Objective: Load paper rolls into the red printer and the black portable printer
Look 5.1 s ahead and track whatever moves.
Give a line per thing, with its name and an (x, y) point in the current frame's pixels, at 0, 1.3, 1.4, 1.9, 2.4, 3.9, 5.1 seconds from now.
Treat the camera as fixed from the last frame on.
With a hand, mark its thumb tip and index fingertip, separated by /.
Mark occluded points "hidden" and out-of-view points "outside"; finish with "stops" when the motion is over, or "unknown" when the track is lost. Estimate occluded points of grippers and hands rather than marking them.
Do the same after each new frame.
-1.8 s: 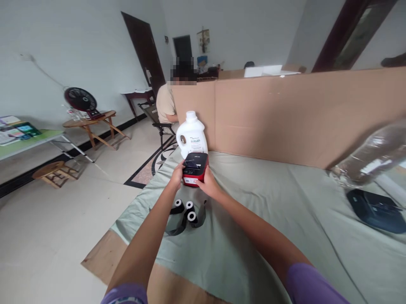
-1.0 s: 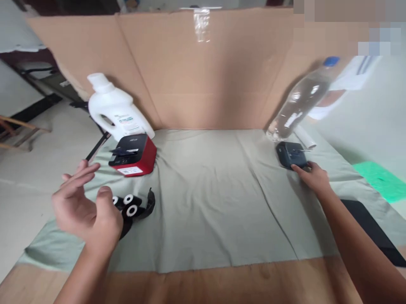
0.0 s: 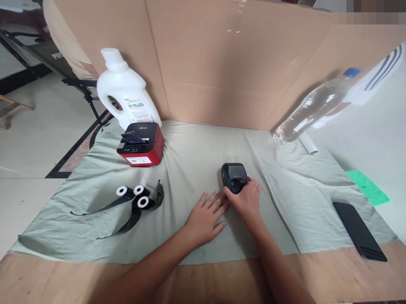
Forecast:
black portable printer: (234, 177) (238, 186) (237, 183) (239, 183) stops
left hand: (226, 224)/(230, 204) (220, 177)/(221, 168) (222, 177)/(223, 170) stops
right hand: (228, 187)/(241, 180) (234, 195)/(245, 167) (235, 195)/(247, 167) (233, 196)/(249, 167) (230, 200)/(247, 167) stops

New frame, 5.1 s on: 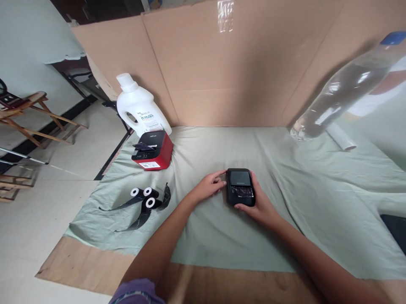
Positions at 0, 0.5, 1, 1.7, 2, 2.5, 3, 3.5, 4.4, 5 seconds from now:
thin black paper roll with dark core: hidden hidden (239, 182) (242, 181) (243, 178) (178, 195) stops
black paper roll with white core: (149, 193) (149, 193) (149, 193) (149, 193) (149, 193) (149, 193) (148, 192) (136, 190) (238, 180) (238, 180)
left hand: (226, 184)/(227, 172) (220, 190)/(227, 176) (222, 182)/(226, 165) (240, 180)/(240, 178) (239, 182)/(239, 176) (178, 198)/(171, 197) (144, 187)/(139, 189) (128, 187)/(134, 179) (244, 218)/(235, 204) (245, 218)/(236, 208)
right hand: (235, 205)/(252, 171) (235, 205)/(251, 171) (235, 205)/(245, 174) (236, 203)/(251, 173) (236, 202)/(252, 173) (238, 200)/(252, 172) (239, 199)/(252, 172) (242, 197)/(246, 177) (242, 178)/(237, 175) (243, 176)/(241, 175)

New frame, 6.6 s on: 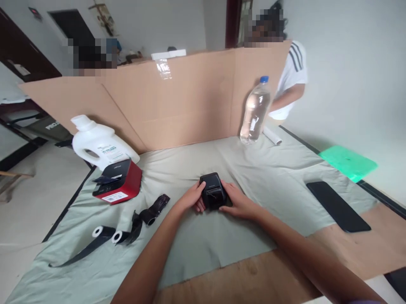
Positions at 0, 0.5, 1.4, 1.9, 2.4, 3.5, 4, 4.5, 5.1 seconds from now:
red printer with black lid: (119, 182) (119, 182) (119, 182) (119, 182) (119, 182) (119, 182) (119, 182) (119, 182) (191, 185)
black portable printer: (213, 191) (258, 153) (264, 156) stops
thin black paper roll with dark core: (148, 217) (148, 217) (152, 210) (157, 247) (90, 267) (110, 250) stops
left hand: (206, 181)/(206, 184) (252, 147)/(250, 155) (152, 219)/(153, 207) (152, 245)/(161, 236) (73, 272)/(92, 264) (100, 246)/(107, 237) (67, 224)/(68, 223) (105, 183)/(110, 174) (172, 197)/(171, 176)
right hand: (221, 207)/(217, 179) (259, 164)/(262, 145) unknown

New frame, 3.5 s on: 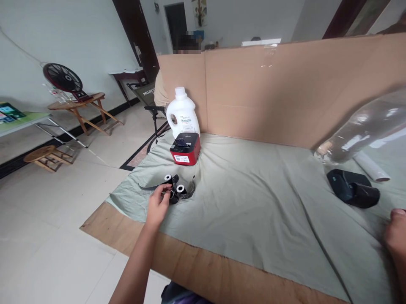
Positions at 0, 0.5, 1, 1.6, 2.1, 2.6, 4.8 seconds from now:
red printer with black lid: (186, 149) (186, 149) (188, 149) (253, 179) (254, 187) stops
left hand: (169, 190)/(172, 186) (158, 164)/(156, 164) (181, 146)/(184, 141) (238, 181)/(238, 162) (239, 186)/(238, 169) (242, 187)/(242, 170) unknown

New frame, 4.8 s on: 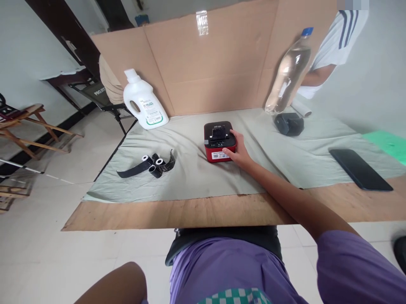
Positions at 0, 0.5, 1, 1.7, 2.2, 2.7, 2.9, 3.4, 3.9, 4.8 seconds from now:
right hand: (222, 150)/(229, 130) (222, 150)/(229, 130) (222, 150)/(229, 130) (222, 151)/(229, 133) (223, 150)/(230, 133) (223, 151)/(229, 133) (223, 150)/(229, 133) (222, 150)/(233, 127) (223, 151)/(232, 128) (220, 136)/(215, 140)

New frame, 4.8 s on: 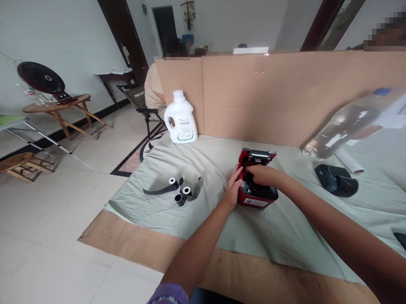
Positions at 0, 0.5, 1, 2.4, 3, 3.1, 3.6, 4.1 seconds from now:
black paper roll with white core: (173, 183) (173, 183) (173, 183) (258, 175) (252, 179) (253, 179) (258, 183) hidden
black paper roll with white core: (252, 178) (256, 173) (189, 158) (198, 166) stops
right hand: (255, 178)/(248, 180) (253, 176)/(248, 170) (190, 160)/(194, 159) (261, 179)/(251, 165) (254, 178)/(244, 174) (252, 178)/(245, 175) (272, 158)/(266, 157) (267, 178)/(266, 161)

